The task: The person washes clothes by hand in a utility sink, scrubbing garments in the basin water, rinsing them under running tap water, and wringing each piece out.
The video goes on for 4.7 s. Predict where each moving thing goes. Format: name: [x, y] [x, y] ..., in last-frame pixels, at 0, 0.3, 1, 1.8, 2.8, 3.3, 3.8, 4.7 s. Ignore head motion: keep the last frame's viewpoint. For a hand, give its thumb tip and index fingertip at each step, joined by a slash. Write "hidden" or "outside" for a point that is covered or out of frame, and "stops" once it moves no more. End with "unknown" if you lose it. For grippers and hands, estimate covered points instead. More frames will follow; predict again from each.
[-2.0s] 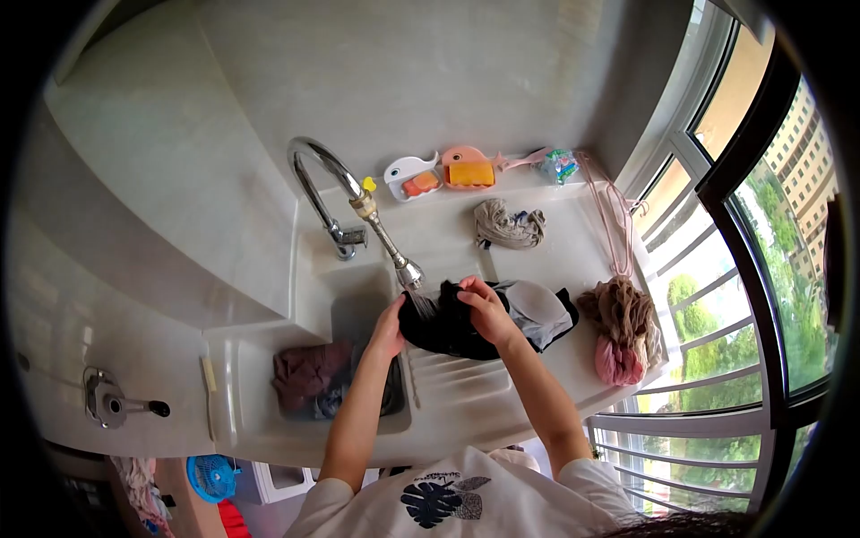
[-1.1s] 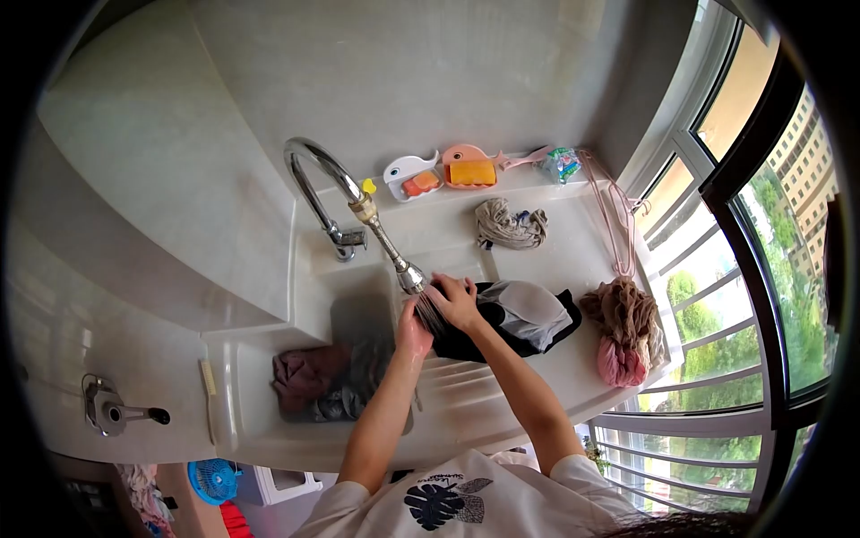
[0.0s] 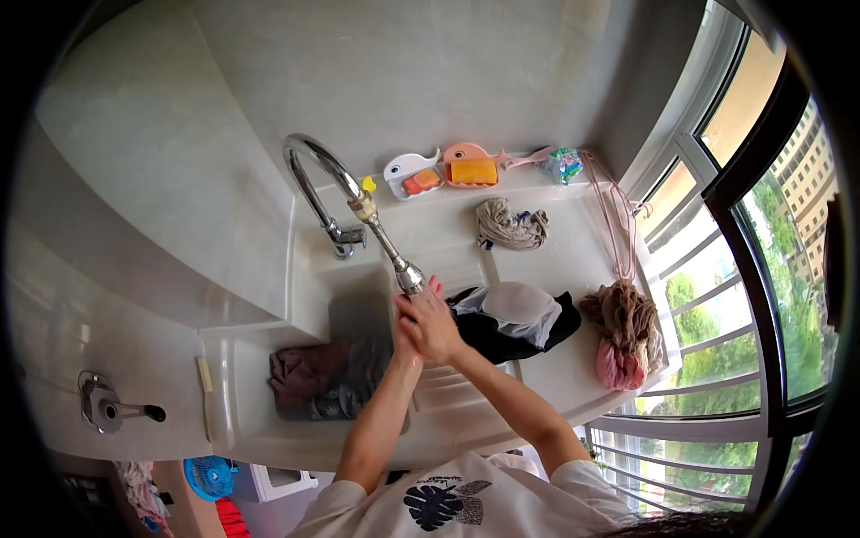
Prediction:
black bra top with grey padded lining: [500, 323] [500, 325] [470, 337] [483, 330] [473, 292] [464, 327] [466, 338] [483, 331]
left hand: [402, 296]/[424, 277] [397, 294]/[421, 273] [382, 290]/[400, 287] [423, 285]/[433, 287] [400, 284]/[402, 275] [375, 316]/[378, 302] [392, 317]/[392, 294] [427, 286]/[437, 291]
right hand: [406, 322]/[401, 294] [412, 310]/[415, 282] [439, 302]/[442, 285] [424, 286]/[437, 286] [533, 276]/[533, 266] [519, 337]/[516, 321] [436, 317]/[441, 309] [436, 291]/[444, 293]

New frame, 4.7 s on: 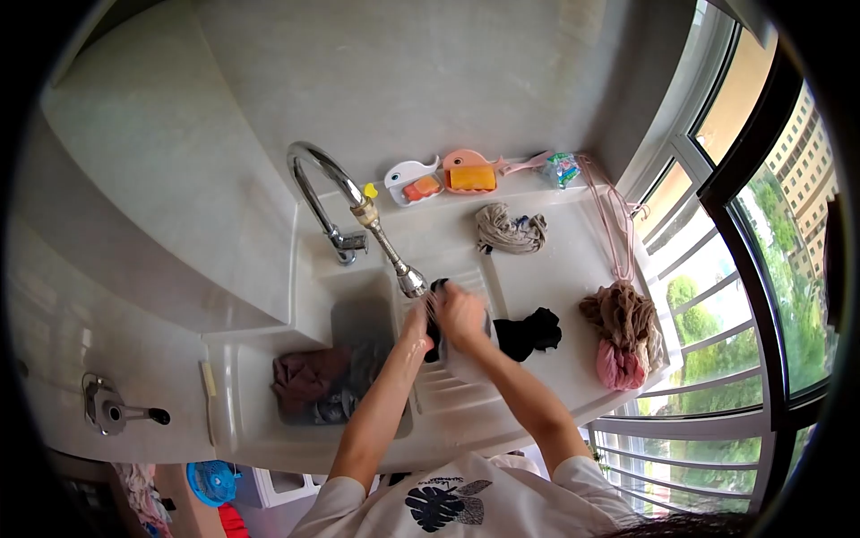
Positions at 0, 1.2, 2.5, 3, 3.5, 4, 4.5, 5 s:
black bra top with grey padded lining: [484, 334] [459, 335] [459, 334] [465, 343] [467, 329] [457, 338] [462, 299] [453, 324]
left hand: [429, 290]/[438, 295] [414, 310]/[414, 298] [402, 280]/[407, 265] [412, 295]/[415, 287] [417, 296]/[432, 298] [400, 274]/[415, 274] [427, 296]/[456, 296] [413, 314]/[414, 299]
right hand: [437, 294]/[445, 297] [445, 286]/[454, 280] [439, 309]/[444, 296] [438, 289]/[433, 274] [403, 311]/[415, 311] [430, 295]/[436, 283] [489, 254]/[469, 254] [493, 301]/[505, 274]

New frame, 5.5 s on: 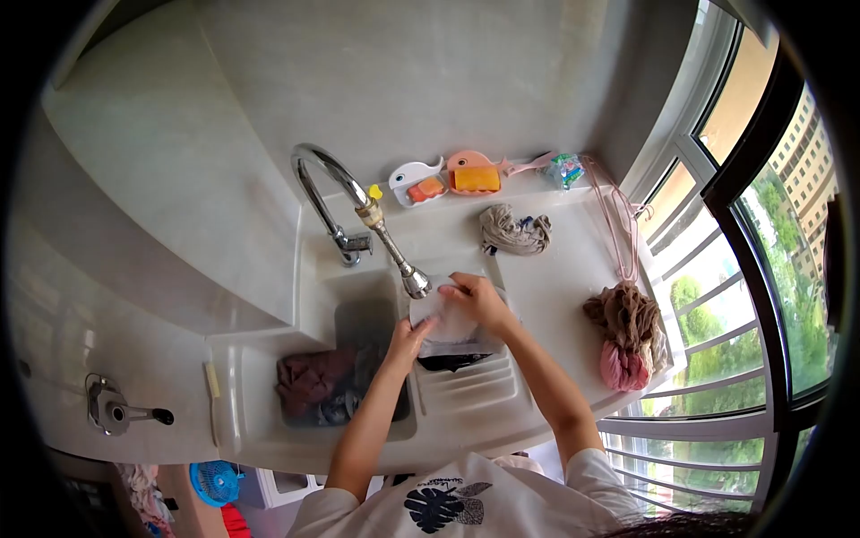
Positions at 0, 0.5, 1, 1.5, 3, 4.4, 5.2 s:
black bra top with grey padded lining: [454, 330] [470, 319] [472, 327] [456, 332] [465, 336] [448, 332] [463, 331]
left hand: [429, 315]/[433, 312] [423, 293]/[439, 290] [425, 296]/[438, 297] [438, 307]/[436, 297] [419, 303]/[435, 291] [404, 309]/[427, 298] [417, 311]/[436, 298]
right hand: [445, 293]/[454, 294] [423, 293]/[437, 289] [418, 306]/[428, 305] [456, 303]/[447, 294] [430, 287]/[436, 257] [424, 323]/[436, 285] [428, 325]/[426, 298]

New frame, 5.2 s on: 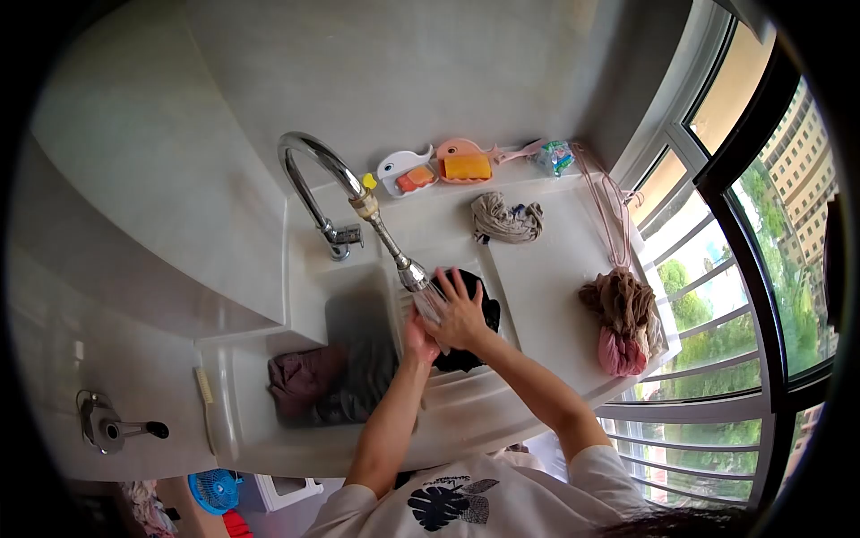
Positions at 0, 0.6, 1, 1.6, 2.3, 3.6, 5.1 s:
black bra top with grey padded lining: [460, 323] [457, 319] [458, 318] [457, 325] [458, 317] [453, 324] [474, 312]
left hand: [411, 304]/[431, 290] [405, 311]/[415, 290] [408, 299]/[428, 283] [415, 300]/[433, 289] [411, 297]/[429, 286] [424, 309]/[440, 299] [387, 300]/[384, 286]
right hand: [424, 318]/[421, 290] [410, 346]/[405, 320] [408, 345]/[401, 323] [424, 309]/[424, 273] [412, 348]/[401, 321] [464, 312]/[470, 285] [545, 288]/[555, 284]

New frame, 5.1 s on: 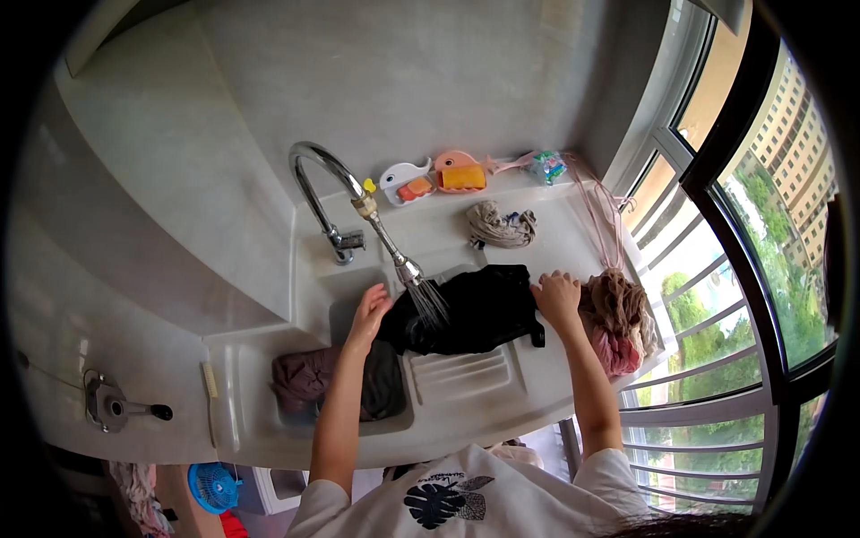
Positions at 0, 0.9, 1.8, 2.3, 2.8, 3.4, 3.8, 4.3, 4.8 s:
black bra top with grey padded lining: [468, 311] [477, 323] [492, 319] [470, 313] [477, 316] [485, 328] [492, 330] [490, 333] [469, 331]
left hand: [386, 299]/[384, 286] [421, 276]/[414, 259] [454, 317]/[450, 287] [414, 332]/[410, 292] [395, 317]/[388, 297] [401, 290]/[421, 281] [418, 288]/[436, 283] [406, 300]/[423, 303] [385, 297]/[401, 287]
right hand: [535, 287]/[545, 283] [525, 313]/[534, 315] [463, 273]/[463, 266] [461, 256]/[464, 255] [494, 244]/[495, 239] [431, 289]/[438, 281] [417, 285]/[429, 269] [397, 334]/[404, 320] [440, 285]/[439, 275]

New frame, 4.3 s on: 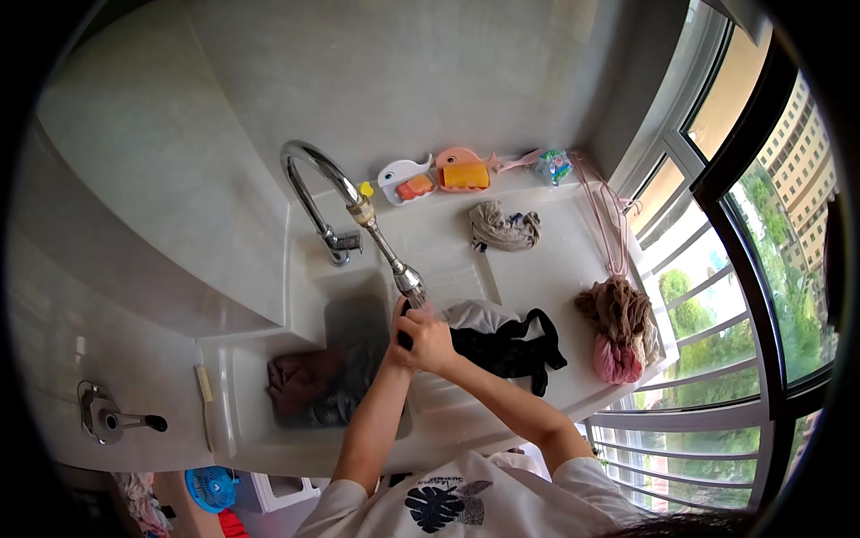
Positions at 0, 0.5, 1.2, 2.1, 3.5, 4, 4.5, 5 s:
black bra top with grey padded lining: [492, 343] [470, 340] [488, 340] [489, 341] [490, 340] [491, 342] [474, 341] [472, 306]
left hand: [405, 307]/[423, 311] [383, 303]/[400, 293] [421, 293]/[436, 293] [409, 306]/[425, 300] [402, 310]/[416, 308] [420, 293]/[436, 291] [408, 301]/[417, 286] [455, 340]/[461, 308]
right hand: [395, 344]/[403, 329] [441, 292]/[440, 281] [417, 297]/[428, 292] [397, 340]/[408, 334] [399, 337]/[409, 325] [418, 293]/[426, 291] [421, 309]/[434, 278] [476, 237]/[475, 235]

